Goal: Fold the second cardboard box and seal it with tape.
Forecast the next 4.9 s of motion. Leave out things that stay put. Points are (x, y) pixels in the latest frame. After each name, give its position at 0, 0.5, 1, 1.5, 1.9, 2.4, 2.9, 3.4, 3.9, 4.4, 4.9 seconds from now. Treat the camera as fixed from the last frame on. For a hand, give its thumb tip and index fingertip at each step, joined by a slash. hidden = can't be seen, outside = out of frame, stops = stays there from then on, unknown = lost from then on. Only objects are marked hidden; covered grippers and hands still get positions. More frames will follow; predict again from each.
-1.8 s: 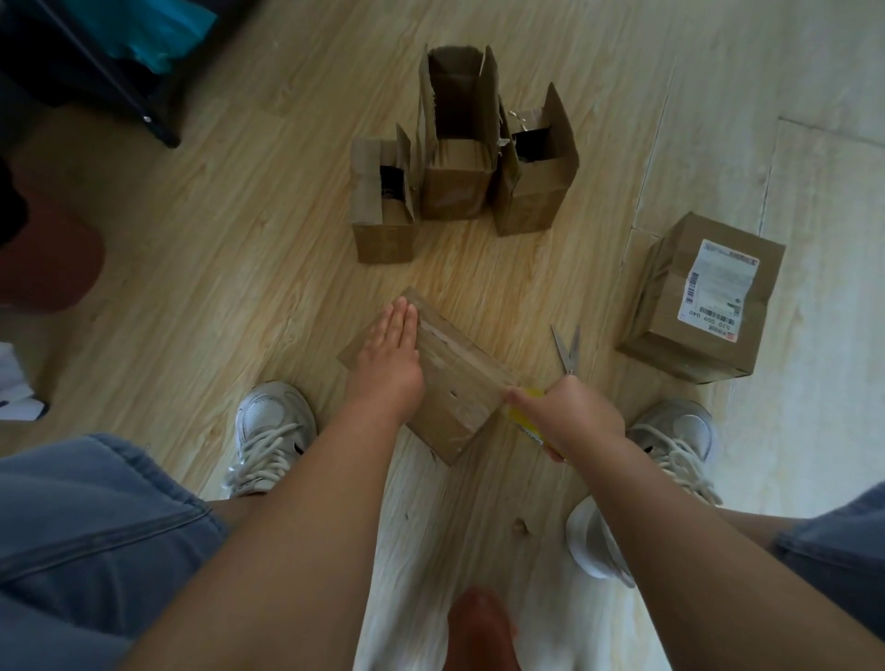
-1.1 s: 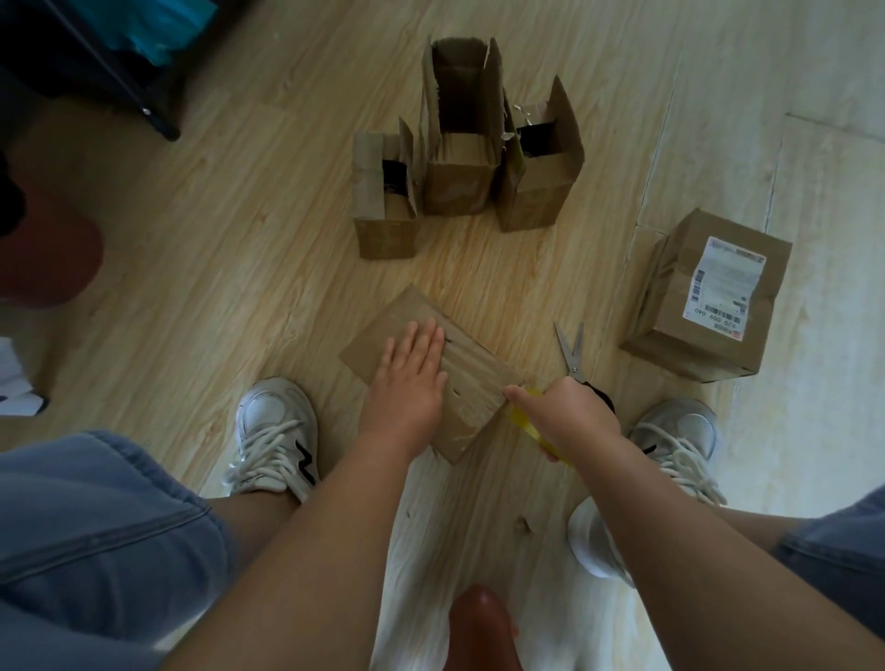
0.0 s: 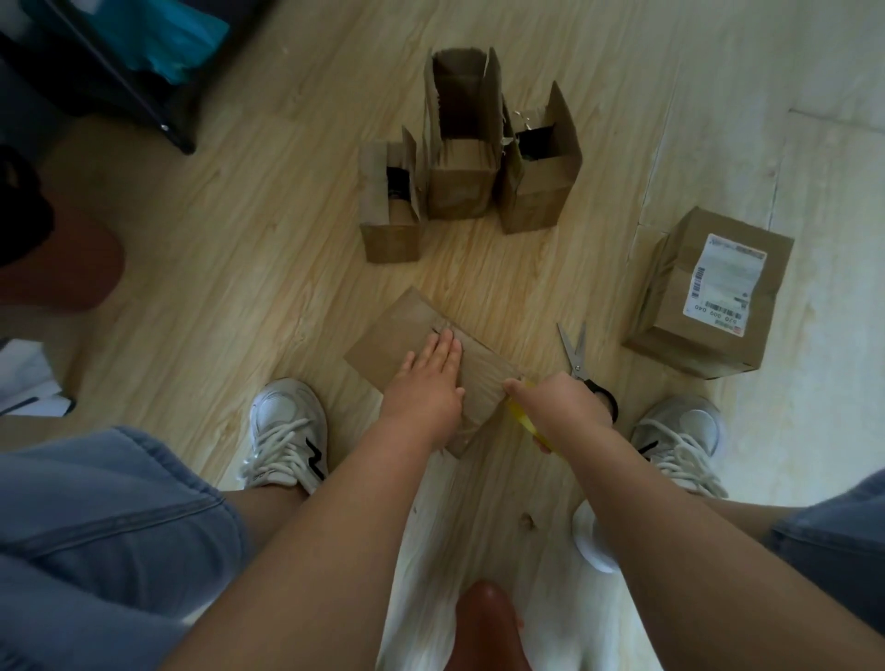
small cardboard box with shipping label: (433, 369) (431, 363) (432, 361) (429, 357) (460, 361) (423, 319) (410, 311) (424, 315) (434, 325) stops
yellow tape roll: (528, 415) (540, 416) (536, 413) (540, 381) (523, 317) (458, 277) (479, 304) (515, 378) (518, 381) (513, 378) (508, 375)
left hand: (458, 377)/(451, 328) (468, 407)/(483, 347) (493, 425)/(488, 346) (477, 399)/(468, 314) (457, 358)/(450, 309) (453, 348)/(392, 270) (430, 367)/(380, 253) (427, 374)/(394, 248) (435, 383)/(401, 254) (450, 312)/(450, 260) (434, 372)/(420, 263)
right hand: (511, 378)/(536, 425) (515, 392)/(537, 416) (513, 385)/(532, 409) (511, 338)/(544, 376) (514, 274)/(520, 278) (433, 207)/(484, 249) (449, 246)/(468, 290) (487, 316)/(538, 356) (496, 323)/(531, 366) (494, 321)/(528, 370) (483, 322)/(525, 361)

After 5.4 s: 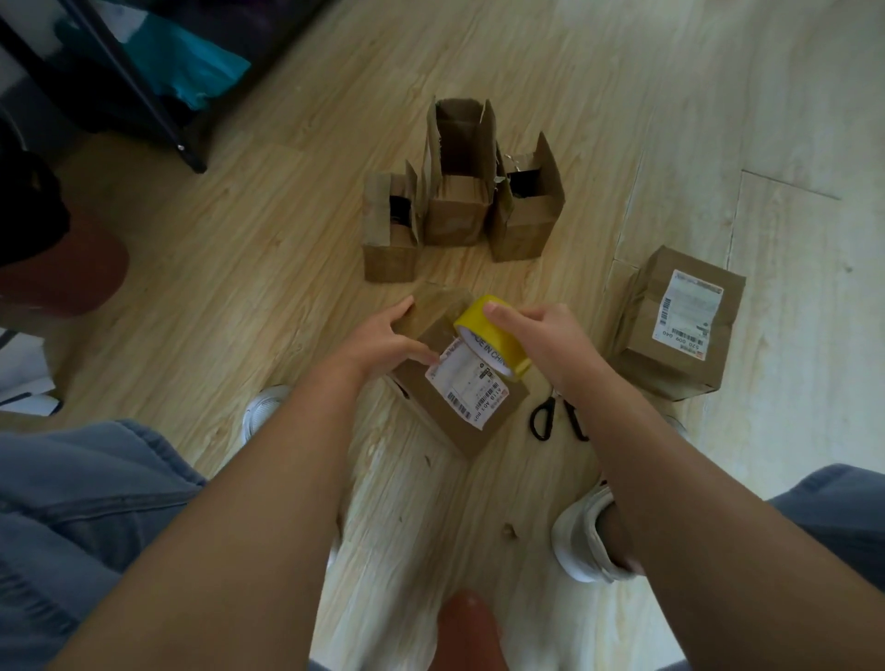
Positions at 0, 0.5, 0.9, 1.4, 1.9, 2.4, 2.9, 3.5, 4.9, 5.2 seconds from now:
small cardboard box with shipping label: (454, 371) (437, 365) (448, 383) (449, 385) (450, 383) (447, 375) (442, 367) (439, 363) (443, 367) (436, 383)
yellow tape roll: (492, 336) (450, 306) (474, 327) (471, 329) (496, 394) (491, 383) (504, 408) (528, 433) (529, 440) (533, 399)
left hand: (441, 355)/(416, 292) (408, 342)/(395, 301) (456, 400)/(434, 341) (462, 417)/(432, 345) (463, 417)/(435, 344) (469, 432)/(458, 375) (460, 430)/(447, 366) (463, 423)/(447, 361) (459, 340)/(474, 303) (441, 343)/(439, 311)
right hand: (482, 298)/(492, 335) (432, 259)/(465, 295) (448, 273)/(483, 303) (457, 293)/(472, 323) (476, 346)/(497, 378) (469, 343)/(487, 383) (490, 368)/(505, 409) (499, 378)/(528, 417) (509, 392)/(535, 434) (508, 369)/(547, 392)

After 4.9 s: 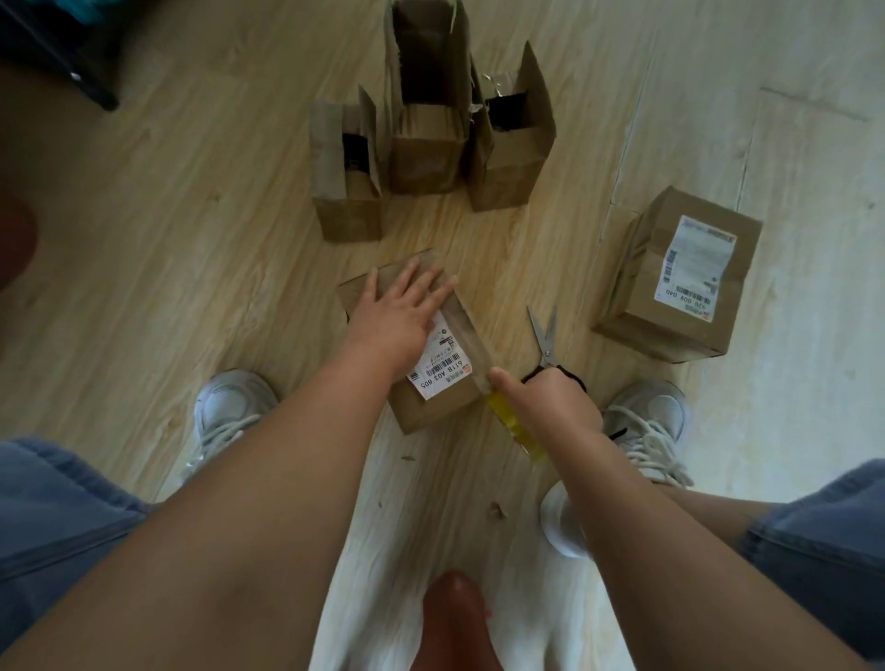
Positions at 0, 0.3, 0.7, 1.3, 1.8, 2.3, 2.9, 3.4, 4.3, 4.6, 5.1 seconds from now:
small cardboard box with shipping label: (418, 342) (410, 361) (417, 367) (414, 368) (415, 365) (410, 363) (406, 367) (372, 379) (372, 381) (371, 383) (372, 392)
yellow tape roll: (516, 419) (520, 373) (523, 366) (520, 365) (520, 362) (521, 366) (525, 362) (477, 337) (497, 337) stops
black-handled scissors: (548, 357) (548, 357) (548, 357) (548, 357) (548, 357) (548, 357) (548, 357) (548, 357) (548, 357) (546, 350) (525, 378)
left hand: (434, 309)/(450, 265) (414, 316)/(409, 277) (415, 312)/(420, 291) (416, 307)/(430, 281) (437, 304)/(442, 302) (441, 322)/(455, 301) (461, 348)/(460, 305) (420, 343)/(401, 304) (448, 342)/(440, 318) (451, 339)/(442, 307) (423, 370)/(428, 319)
right hand: (493, 367)/(523, 412) (492, 341)/(536, 367) (490, 343)/(532, 358) (490, 342)/(534, 356) (490, 341)/(532, 356) (489, 340)/(529, 361) (511, 340)/(520, 351) (464, 321)/(474, 313) (533, 386)/(569, 380) (538, 379)/(552, 395) (491, 370)/(493, 390)

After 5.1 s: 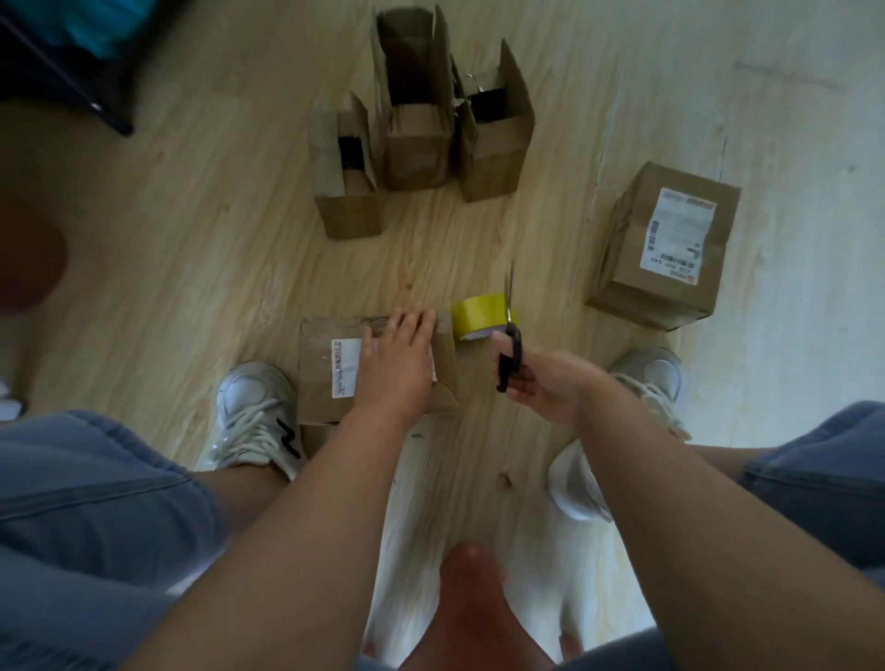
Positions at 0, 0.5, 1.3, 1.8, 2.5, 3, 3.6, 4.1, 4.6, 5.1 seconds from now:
black-handled scissors: (509, 327) (483, 381) (468, 352) (485, 328) (529, 307) (550, 347) (541, 333) stops
left hand: (424, 348)/(425, 300) (425, 347)/(424, 300) (427, 350)/(423, 302) (426, 350)/(424, 303) (429, 339)/(426, 303) (429, 342)/(423, 310) (418, 318)/(421, 301) (431, 329)/(432, 313) (438, 324)/(437, 307) (429, 323)/(425, 306)
right hand: (486, 340)/(490, 360) (471, 388)/(485, 431) (447, 368)/(476, 389) (466, 323)/(464, 356) (506, 302)/(507, 338) (531, 355)/(549, 375) (459, 325)/(468, 321) (450, 327)/(471, 304) (451, 328)/(451, 302) (451, 337)/(450, 333)

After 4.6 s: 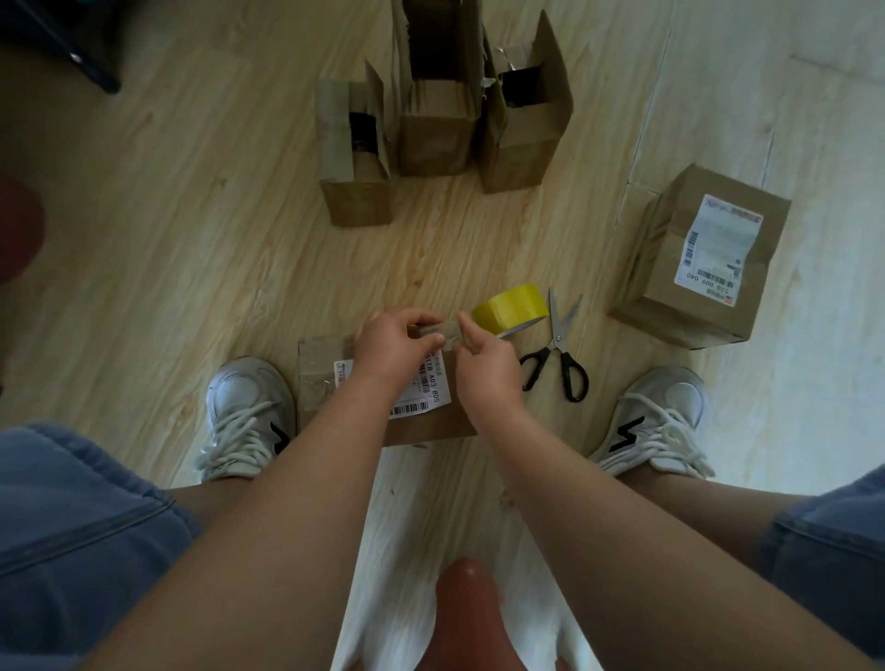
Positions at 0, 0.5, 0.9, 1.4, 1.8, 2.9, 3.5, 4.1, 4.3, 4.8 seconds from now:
small cardboard box with shipping label: (387, 387) (387, 387) (382, 372) (419, 374) (414, 374) (418, 355) (416, 354) (416, 353) (417, 351) (409, 348)
left hand: (451, 333)/(451, 314) (441, 331)/(437, 310) (353, 366)/(306, 321) (399, 351)/(371, 301) (405, 350)/(372, 302) (370, 333)/(383, 342) (370, 334)/(383, 344) (369, 330)/(382, 345) (370, 330)/(381, 342) (357, 314)/(349, 313)
right hand: (465, 338)/(465, 309) (464, 349)/(462, 340) (452, 379)/(456, 384) (446, 331)/(460, 324) (446, 337)/(465, 313) (454, 335)/(459, 335) (456, 328)/(463, 368) (458, 316)/(468, 350) (455, 322)/(464, 344) (471, 325)/(476, 357)

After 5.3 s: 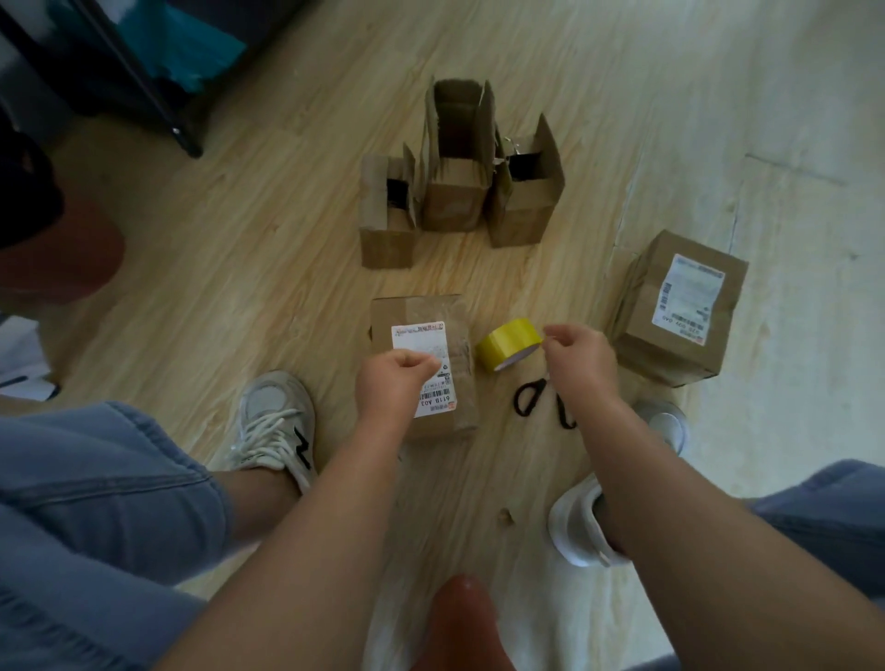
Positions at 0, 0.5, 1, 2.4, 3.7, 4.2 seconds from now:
yellow tape roll: (509, 344) (509, 344) (516, 329) (480, 377) (503, 360) (489, 367)
left hand: (438, 359)/(435, 364) (464, 365)/(475, 374) (479, 344)/(475, 320) (437, 354)/(439, 359) (431, 359)/(426, 373) (436, 392)/(441, 365)
right hand: (554, 340)/(546, 327) (546, 351)/(526, 297) (520, 337)/(529, 299) (474, 377)/(480, 383) (487, 347)/(510, 341) (471, 351)/(503, 350)

